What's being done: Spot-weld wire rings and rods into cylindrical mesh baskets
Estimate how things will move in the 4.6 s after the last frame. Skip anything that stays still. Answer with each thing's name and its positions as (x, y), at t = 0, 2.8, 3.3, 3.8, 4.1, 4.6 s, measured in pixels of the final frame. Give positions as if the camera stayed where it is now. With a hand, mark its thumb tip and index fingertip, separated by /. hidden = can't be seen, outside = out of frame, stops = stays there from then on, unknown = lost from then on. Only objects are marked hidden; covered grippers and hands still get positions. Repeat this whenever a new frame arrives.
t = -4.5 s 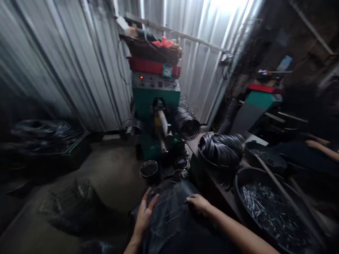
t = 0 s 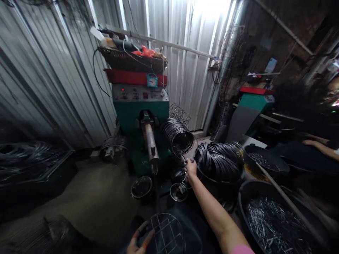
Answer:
round wire mesh basket: (165, 235) (160, 247) stops
large wire ring: (184, 146) (204, 188) (209, 197) (215, 206) (201, 209) (159, 253)
thin wire ring: hidden (117, 154) (119, 161) (117, 192) (115, 219) outside
left hand: (152, 231)/(149, 224) (129, 169)/(128, 162) (127, 176)/(132, 169) (86, 195)/(86, 183) (130, 252)/(130, 245) (131, 250)/(136, 245)
right hand: (186, 157)/(189, 161) (203, 189)/(203, 187) unknown

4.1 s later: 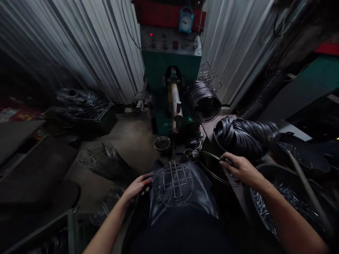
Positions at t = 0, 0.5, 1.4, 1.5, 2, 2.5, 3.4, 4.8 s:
large wire ring: (215, 168) (171, 186) (174, 185) (174, 184) (174, 186) (174, 187) (174, 185) (176, 187)
thin wire ring: (144, 156) (141, 191) (144, 188) (143, 190) (142, 188) (144, 193) (147, 190) (138, 161)
left hand: (154, 177)/(153, 174) (154, 177)/(157, 175) (159, 184)/(158, 177) (157, 192)/(158, 178) (164, 206)/(156, 177) (160, 200)/(155, 177) (157, 182)/(158, 174) (128, 161)/(125, 161)
right hand: (221, 162)/(221, 163) (186, 166)/(189, 168) (189, 176)/(186, 170) (189, 178)/(187, 170) (189, 180)/(187, 171) (191, 175)/(190, 170) (189, 175)/(186, 170) (195, 163)/(193, 165)

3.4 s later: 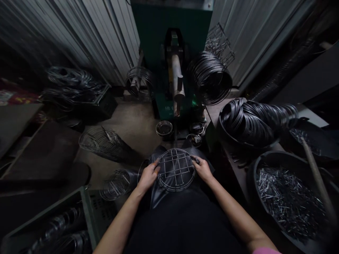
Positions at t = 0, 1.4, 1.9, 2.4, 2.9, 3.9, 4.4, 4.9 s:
thin wire ring: (149, 174) (136, 147) (177, 147) (177, 167) (177, 167) hidden hidden hidden
bunch of thin wire rings: (139, 81) (139, 81) (139, 81) (139, 81) (139, 81) (142, 85) (140, 95) (138, 89)
small metal spacer tool: hidden hidden (202, 156) hidden hidden hidden hidden (203, 142)
left hand: (159, 167)/(160, 159) (124, 147)/(122, 146) (157, 151)/(157, 148) (162, 164)/(160, 157) (163, 168)/(161, 159) (148, 63)/(142, 60) (151, 74)/(147, 76) (151, 91)/(147, 85)
right hand: (192, 161)/(188, 156) (198, 149)/(196, 151) (194, 153)/(191, 155) (188, 153)/(185, 150) (190, 159)/(188, 152) unknown

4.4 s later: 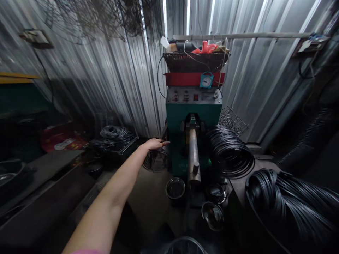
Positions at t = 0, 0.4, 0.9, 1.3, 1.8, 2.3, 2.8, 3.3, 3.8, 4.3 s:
round wire mesh basket: (184, 248) (184, 248) (184, 248) outside (188, 245) (191, 237) (191, 228) (192, 220) (189, 208) (191, 205)
small metal spacer tool: hidden (227, 242) outside outside outside (202, 243) hidden hidden hidden hidden
left hand: (168, 143)/(165, 142) (164, 169)/(163, 157) (185, 244)/(184, 244) outside/(187, 250) outside/(181, 220) outside/(188, 220) (180, 240)/(186, 209) (178, 229)/(184, 203) (184, 212)/(184, 191) (184, 204)/(183, 184)

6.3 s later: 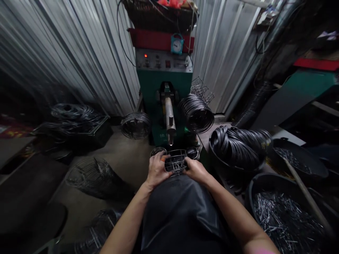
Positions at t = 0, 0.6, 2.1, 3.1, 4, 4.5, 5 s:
round wire mesh basket: (175, 162) (177, 163) (171, 150) (170, 148) (166, 149) (164, 151) (171, 162)
small metal spacer tool: hidden hidden (185, 152) (198, 179) (201, 186) (201, 177) hidden
left hand: (172, 170)/(170, 156) (172, 171)/(171, 156) (169, 153)/(165, 142) (166, 148)/(161, 139) (163, 156)/(153, 141) (160, 155)/(150, 145) (168, 171)/(166, 155)
right hand: (184, 169)/(183, 166) (179, 171)/(174, 167) (179, 151)/(180, 147) (197, 171)/(199, 172) (195, 184)/(195, 185) (194, 179)/(193, 178) (178, 167)/(175, 160)

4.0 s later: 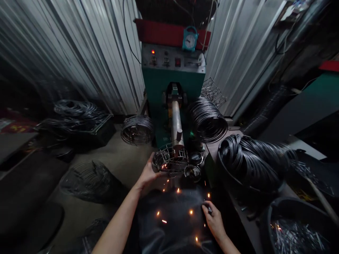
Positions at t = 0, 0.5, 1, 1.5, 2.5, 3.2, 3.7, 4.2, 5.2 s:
round wire mesh basket: (170, 160) (168, 163) (176, 180) (176, 176) (177, 168) (178, 162) (175, 160) (171, 161) (181, 183)
small metal spacer tool: (209, 209) (211, 204) hidden hidden hidden (200, 184) (209, 196) (206, 200) (184, 188)
left hand: (166, 170)/(157, 151) (163, 168)/(153, 154) (171, 191)/(170, 171) (170, 183)/(170, 169) (171, 169)/(172, 158) (173, 162)/(171, 151) (172, 162)/(168, 147) (164, 168)/(156, 154) (174, 192)/(174, 168)
right hand: (202, 206)/(201, 206) (203, 206)/(201, 202) (183, 187)/(181, 178) (179, 189)/(174, 181) (179, 171)/(174, 168) (198, 184)/(197, 180) (209, 187)/(210, 189) (199, 197)/(198, 195) (182, 189)/(176, 188)

